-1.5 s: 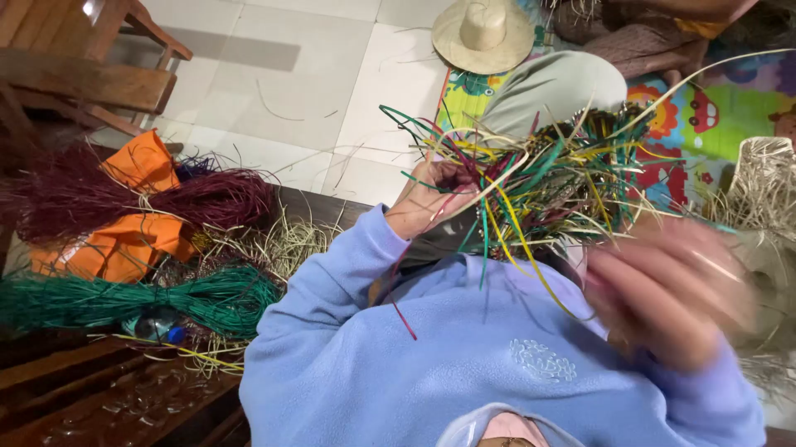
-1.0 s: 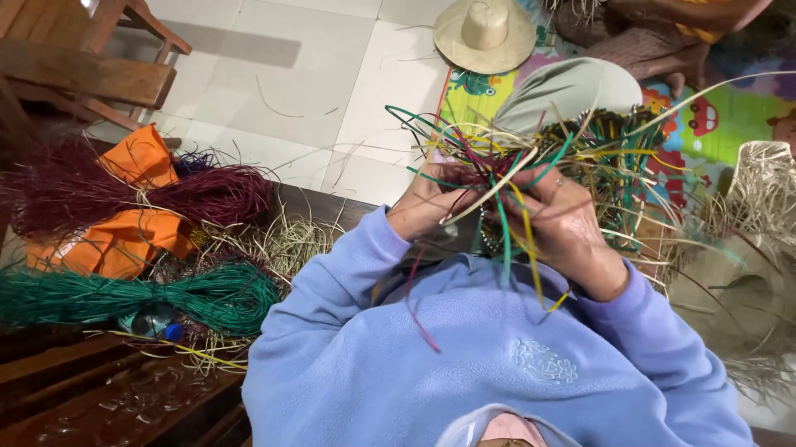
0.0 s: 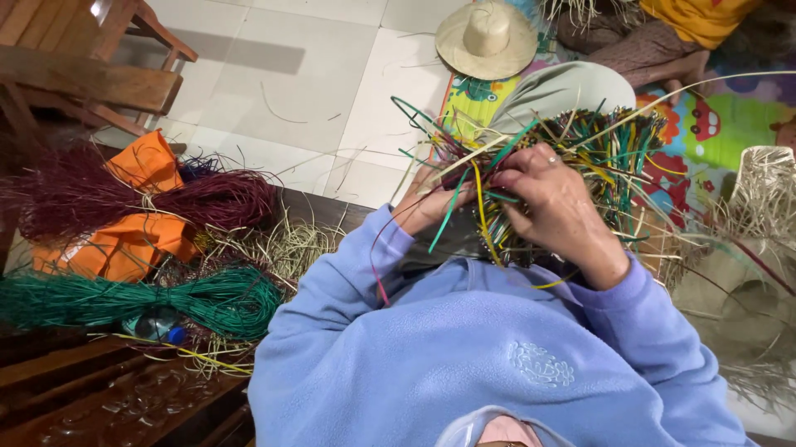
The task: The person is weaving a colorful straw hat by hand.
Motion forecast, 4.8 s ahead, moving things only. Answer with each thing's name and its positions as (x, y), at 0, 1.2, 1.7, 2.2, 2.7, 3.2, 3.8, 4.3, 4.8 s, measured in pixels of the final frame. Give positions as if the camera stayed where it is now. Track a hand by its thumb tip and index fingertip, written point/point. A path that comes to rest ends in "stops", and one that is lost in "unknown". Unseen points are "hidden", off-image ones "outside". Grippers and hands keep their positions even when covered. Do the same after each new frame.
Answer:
partly woven multicolored straw hat: (553, 178) (542, 172) (546, 170) (551, 170) (552, 175) (549, 171) (533, 160) (539, 168) (541, 182)
left hand: (486, 188)/(486, 172) (480, 193)/(483, 182) (477, 182)/(487, 173) (479, 191)/(472, 177) (477, 184)/(478, 171) (470, 178)/(477, 168) (472, 189)/(458, 162) (455, 178)/(474, 171) (493, 201)/(489, 198)
right hand: (505, 204)/(497, 183) (493, 194)/(501, 183) (492, 202)/(491, 183) (498, 183)/(493, 171) (508, 198)/(497, 176) (498, 204)/(503, 189) (510, 267)/(510, 261) (500, 204)/(499, 182) (579, 53)/(596, 55)

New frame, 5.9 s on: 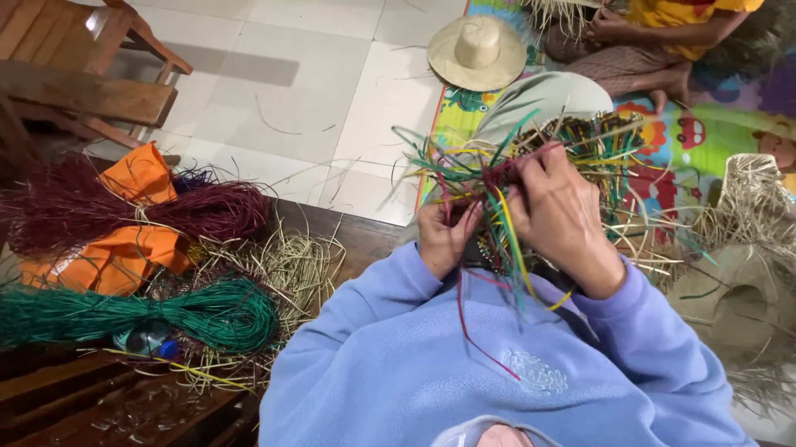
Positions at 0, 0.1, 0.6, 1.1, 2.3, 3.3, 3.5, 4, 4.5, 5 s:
left hand: (479, 208)/(481, 204) (480, 210)/(480, 206) (472, 213)/(474, 209) (480, 213)/(481, 207) (477, 211)/(476, 195) (456, 201)/(469, 169) (469, 207)/(474, 197) (472, 221)/(474, 210) (469, 206)/(476, 202) (471, 204)/(477, 188)
right hand: (512, 190)/(520, 169) (497, 197)/(518, 178) (708, 185)/(664, 200) (490, 221)/(479, 198) (492, 210)/(489, 194) (476, 231)/(488, 214) (479, 234)/(484, 221) (486, 216)/(471, 196) (478, 211)/(475, 195) (485, 232)/(483, 215)

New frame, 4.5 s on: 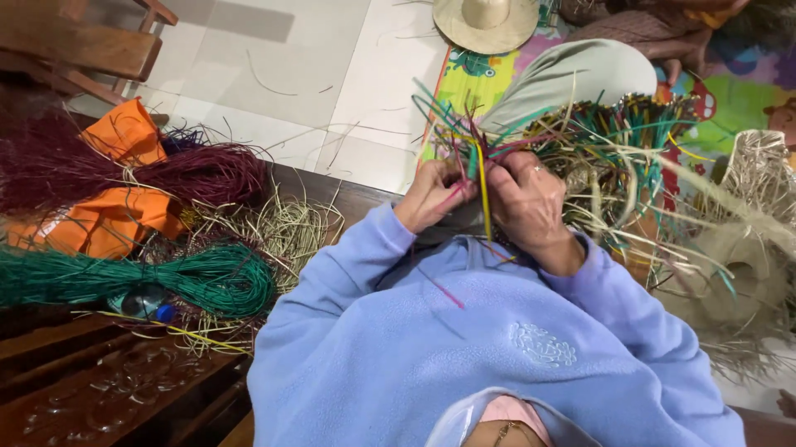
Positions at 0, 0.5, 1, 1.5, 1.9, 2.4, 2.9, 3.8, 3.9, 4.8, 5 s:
left hand: (478, 182)/(484, 179) (480, 180)/(487, 164) (480, 184)/(487, 174) (482, 172)/(486, 141) (478, 171)/(472, 130) (473, 177)/(476, 164) (480, 174)/(479, 156) (480, 179)/(484, 175) (486, 175)/(488, 161) stops
right hand: (489, 187)/(487, 170) (494, 210)/(495, 192) (515, 285)/(522, 276) (495, 199)/(508, 182) (488, 200)/(491, 182) (486, 197)/(486, 182) (506, 191)/(518, 168) (502, 186)/(510, 175) (510, 179)/(518, 168) (505, 213)/(510, 187) (510, 208)/(502, 185)

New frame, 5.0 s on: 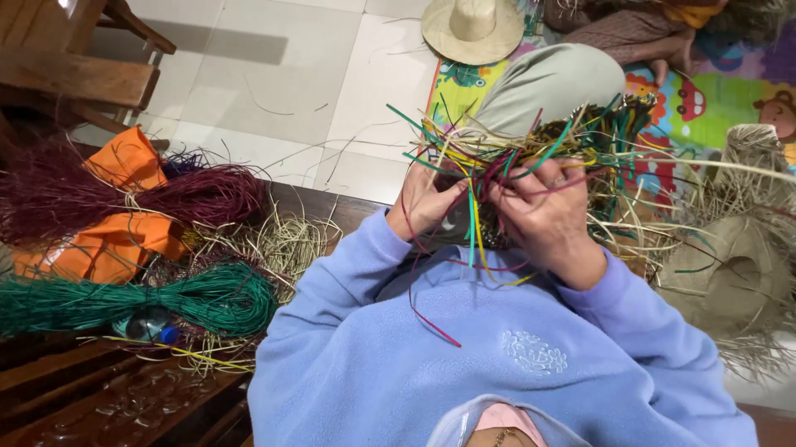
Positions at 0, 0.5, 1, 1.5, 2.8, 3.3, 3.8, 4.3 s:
right hand: (499, 208)/(490, 187) (485, 180)/(496, 166) (494, 183)/(496, 171) (489, 188)/(485, 168) (501, 170)/(497, 161) (500, 181)/(489, 160) (493, 176)/(493, 153) (507, 222)/(503, 197)

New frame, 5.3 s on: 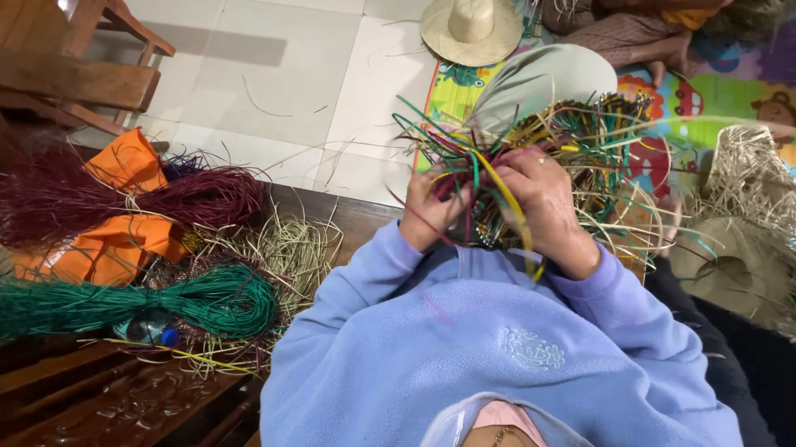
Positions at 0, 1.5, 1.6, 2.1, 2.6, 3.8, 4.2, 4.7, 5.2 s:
left hand: (473, 188)/(476, 173) (469, 188)/(474, 179) (463, 186)/(473, 172) (454, 179)/(464, 159) (477, 179)/(486, 166) (481, 199)/(478, 184) (480, 188)/(475, 187) (461, 168)/(463, 152) (436, 127)/(471, 141)
right hand: (494, 192)/(488, 175) (482, 218)/(484, 204) (473, 222)/(475, 208) (482, 224)/(473, 213) (489, 190)/(495, 172) (505, 194)/(485, 173) (489, 173)/(485, 159) (497, 211)/(496, 197) (496, 212)/(494, 193)

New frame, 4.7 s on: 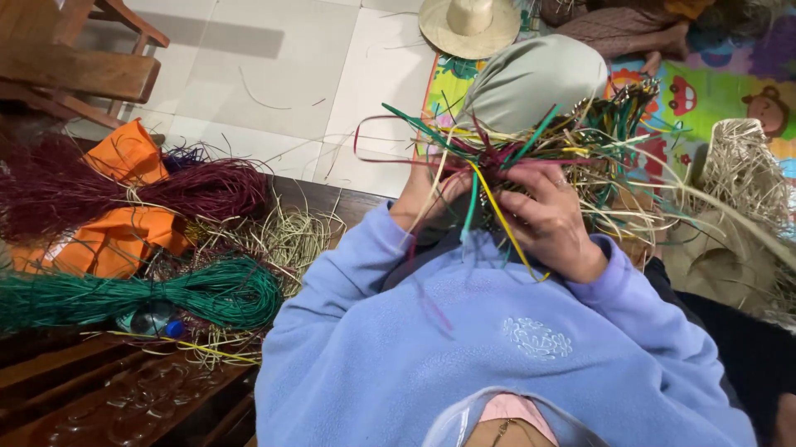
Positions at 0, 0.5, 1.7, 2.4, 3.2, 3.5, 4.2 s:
left hand: (461, 167)/(463, 151) (436, 126)/(471, 140) (468, 171)/(485, 148) (475, 176)/(477, 144) (472, 170)/(478, 159) (473, 167)/(481, 155) (468, 167)/(469, 156)
right hand: (497, 211)/(497, 197) (496, 212)/(495, 192) (492, 204)/(489, 181) (500, 204)/(497, 195) (491, 181)/(499, 160) (493, 190)/(500, 163) (491, 171)/(500, 160)

